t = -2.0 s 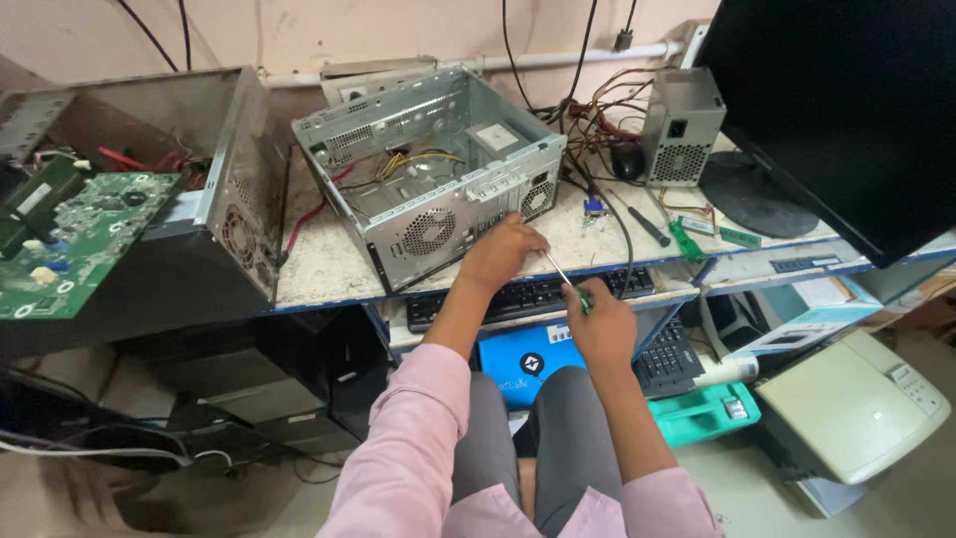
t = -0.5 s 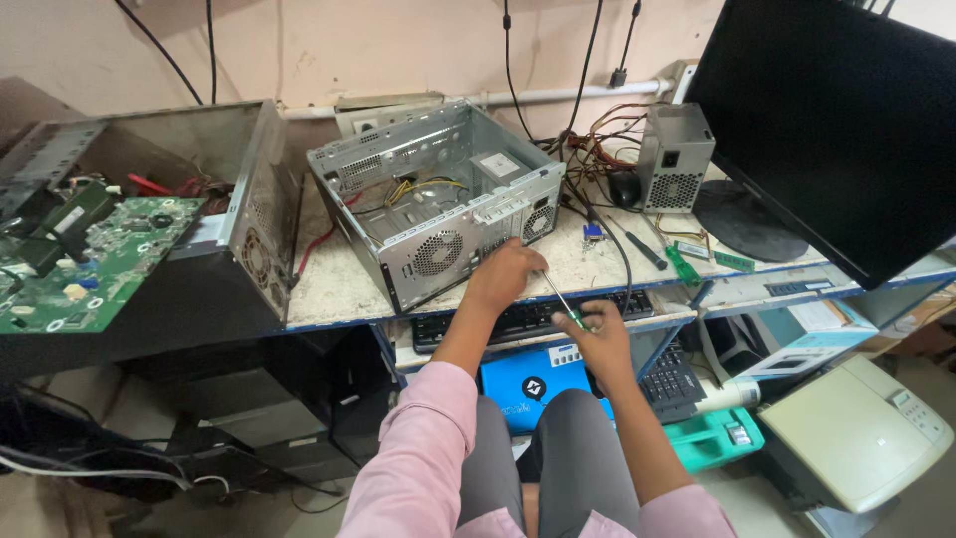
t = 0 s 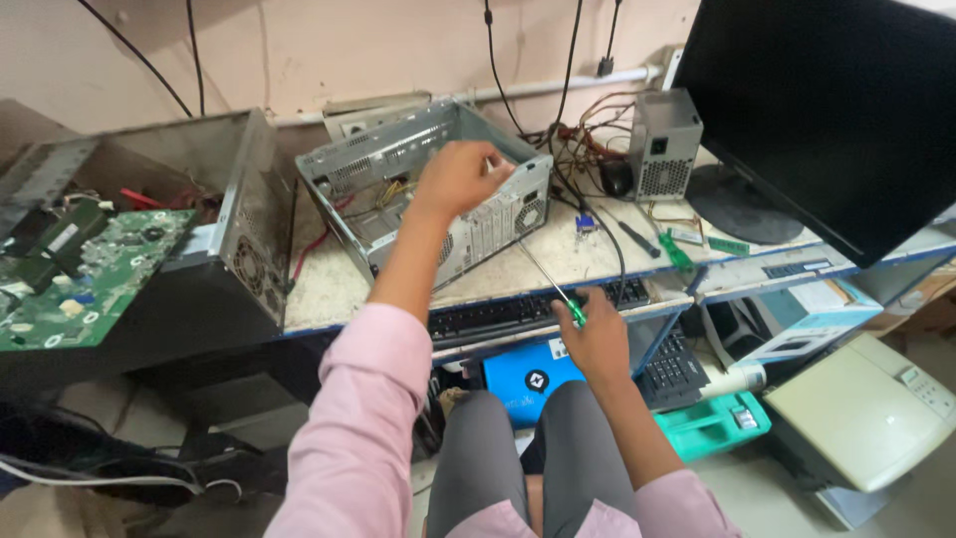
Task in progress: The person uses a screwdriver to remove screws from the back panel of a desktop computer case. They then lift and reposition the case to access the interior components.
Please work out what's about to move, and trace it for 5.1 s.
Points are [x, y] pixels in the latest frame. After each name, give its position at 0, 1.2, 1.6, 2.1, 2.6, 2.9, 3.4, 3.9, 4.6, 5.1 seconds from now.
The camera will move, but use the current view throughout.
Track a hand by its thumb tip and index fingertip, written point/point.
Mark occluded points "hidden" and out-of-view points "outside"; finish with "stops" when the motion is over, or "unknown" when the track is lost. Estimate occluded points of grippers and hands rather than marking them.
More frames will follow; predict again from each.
left hand: [506, 174]/[492, 172] [495, 175]/[485, 184] [495, 178]/[487, 187] stops
right hand: [558, 304]/[581, 294] [575, 289]/[554, 313] [567, 293]/[568, 300] [553, 309]/[569, 296] [564, 300]/[578, 299] [552, 311]/[571, 304] [558, 311]/[571, 314] [549, 305]/[570, 308] [563, 303]/[573, 303] [552, 302]/[578, 293]

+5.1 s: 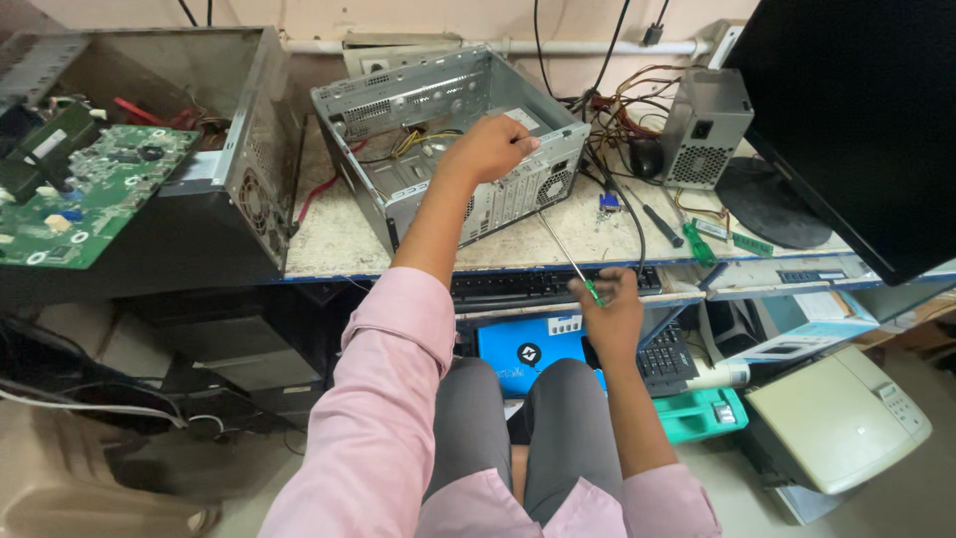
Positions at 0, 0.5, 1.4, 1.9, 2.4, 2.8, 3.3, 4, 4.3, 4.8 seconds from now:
right hand: [576, 281]/[604, 275] [576, 291]/[604, 285] [576, 290]/[596, 285] [590, 275]/[595, 289] [594, 271]/[577, 297] [595, 274]/[583, 282] [573, 282]/[596, 273] [596, 277]/[592, 280] [596, 277]/[597, 280] [580, 284]/[598, 281]

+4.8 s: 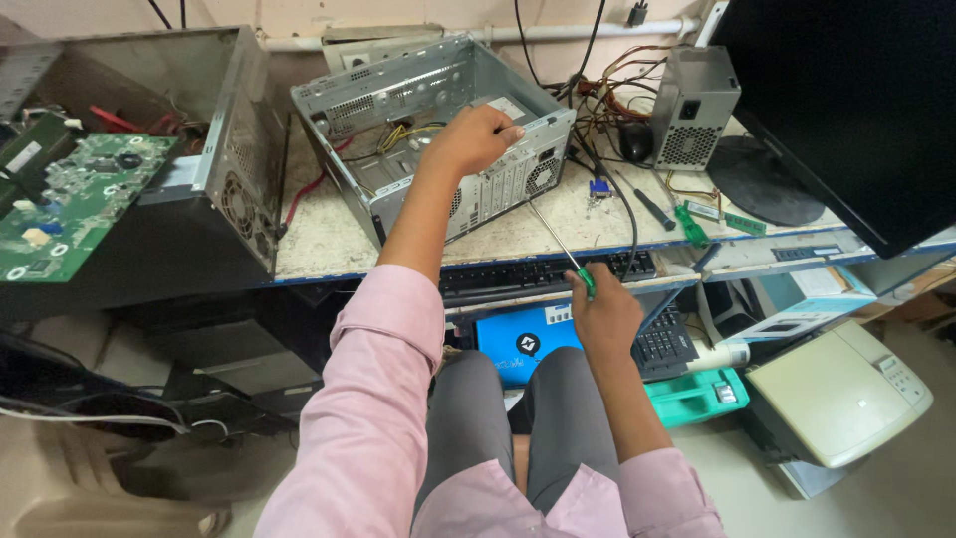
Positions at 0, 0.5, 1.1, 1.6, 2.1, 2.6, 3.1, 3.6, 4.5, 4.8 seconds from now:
green-handled screwdriver: [572, 262] [572, 267] [573, 263] [572, 262] [572, 260] [573, 265] [604, 254] [596, 260] [637, 259] [666, 208]
right hand: [570, 274]/[588, 271] [566, 276]/[591, 276] [591, 258]/[569, 292] [575, 264]/[582, 269] [587, 262]/[583, 267] [564, 283]/[585, 272] [598, 269]/[609, 257] [594, 276]/[600, 262] [630, 272]/[640, 262] [658, 209]/[664, 191]

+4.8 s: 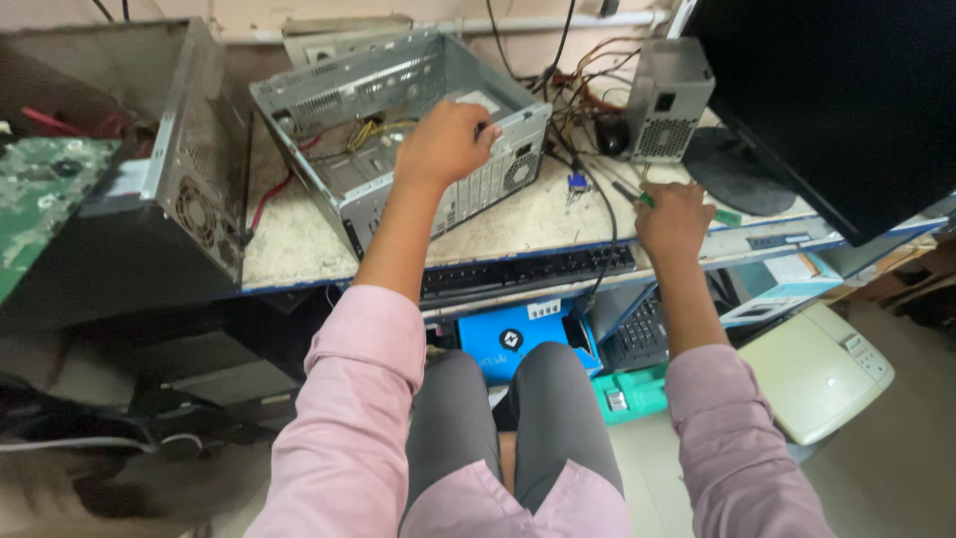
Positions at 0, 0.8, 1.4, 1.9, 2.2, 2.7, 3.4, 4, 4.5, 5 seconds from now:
open silver desktop computer case: [403, 142] [401, 144] [403, 134] [414, 145] [412, 146] [417, 140] [416, 178] [420, 184] [423, 178] [438, 183]
left hand: [499, 130]/[488, 129] [496, 129]/[485, 131] [476, 100]/[472, 100] [488, 116]/[481, 119] [508, 143]/[489, 124] [509, 141]/[475, 144] [404, 192]/[382, 198] [396, 231]/[347, 199] [461, 205]/[388, 206] [538, 196]/[523, 194]
right hand: [640, 202]/[646, 184] [588, 211]/[568, 190] [540, 176]/[548, 150] [536, 186]/[546, 157] [534, 190]/[543, 164] [561, 189]/[551, 154] [559, 181]/[550, 167] [565, 159]/[561, 148] [587, 169]/[555, 169] [562, 163]/[569, 133]

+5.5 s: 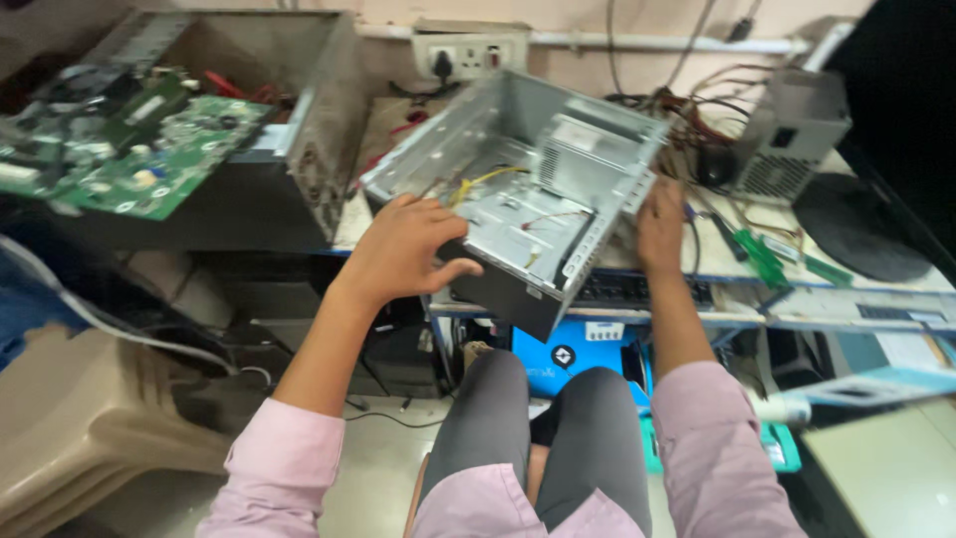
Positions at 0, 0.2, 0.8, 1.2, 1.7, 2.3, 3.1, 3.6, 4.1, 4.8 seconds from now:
open silver desktop computer case: [520, 199] [508, 198] [547, 218] [554, 215] [545, 204] [544, 203] [564, 193] [558, 196] [554, 198] [554, 206]
yellow and black power wire bundle: [478, 182] [478, 182] [478, 182] [478, 182] [470, 231] [476, 230] [477, 231] [481, 231] [480, 232] [467, 212]
left hand: [480, 278]/[457, 244] [489, 284]/[459, 253] [594, 297]/[567, 289] [492, 168]/[499, 163] [476, 187]/[488, 176] [476, 184]/[479, 175] [478, 194]/[481, 183] [484, 191]/[482, 181] [489, 187]/[484, 178] [490, 168]/[490, 167]
right hand: [644, 196]/[639, 185] [674, 190]/[662, 170] [660, 197]/[651, 190] [662, 206]/[652, 197] [659, 207]/[649, 197] [674, 195]/[656, 183] [633, 125]/[620, 139] [631, 131]/[625, 143] stops

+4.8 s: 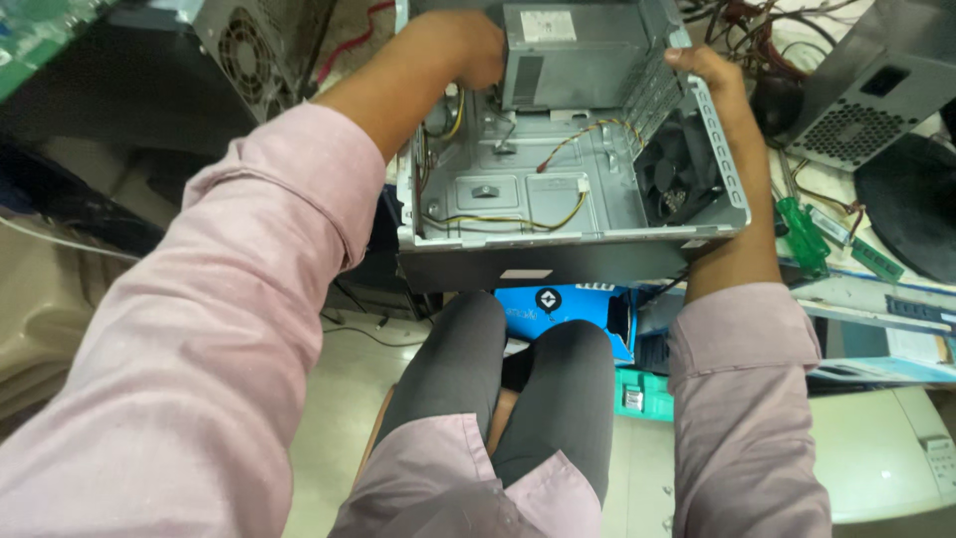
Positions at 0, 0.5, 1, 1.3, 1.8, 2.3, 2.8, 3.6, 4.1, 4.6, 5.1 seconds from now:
open silver desktop computer case: [560, 138] [564, 128] [558, 137] [558, 140] [551, 155] [545, 158] [553, 152] [552, 149] [527, 144] stops
yellow and black power wire bundle: [445, 134] [450, 127] [436, 127] [439, 127] [433, 143] [427, 143] [436, 142] [431, 135] [445, 130] [449, 136] [442, 144]
left hand: [485, 73]/[485, 72] [491, 69]/[489, 64] [467, 89]/[457, 92] [487, 78]/[477, 80] [486, 114]/[479, 107] [483, 112]/[475, 103] [496, 110]/[490, 102] [483, 97]/[469, 101] [478, 84]/[473, 79] [459, 119]/[457, 109] [447, 120]/[451, 114]
right hand: [680, 54]/[664, 64] [682, 47]/[667, 60] [681, 50]/[662, 61] [683, 59]/[665, 81] [675, 59]/[662, 71] [664, 59]/[652, 74] [673, 56]/[656, 81] [632, 56]/outside [561, 86]/outside [551, 79]/outside [547, 76]/outside

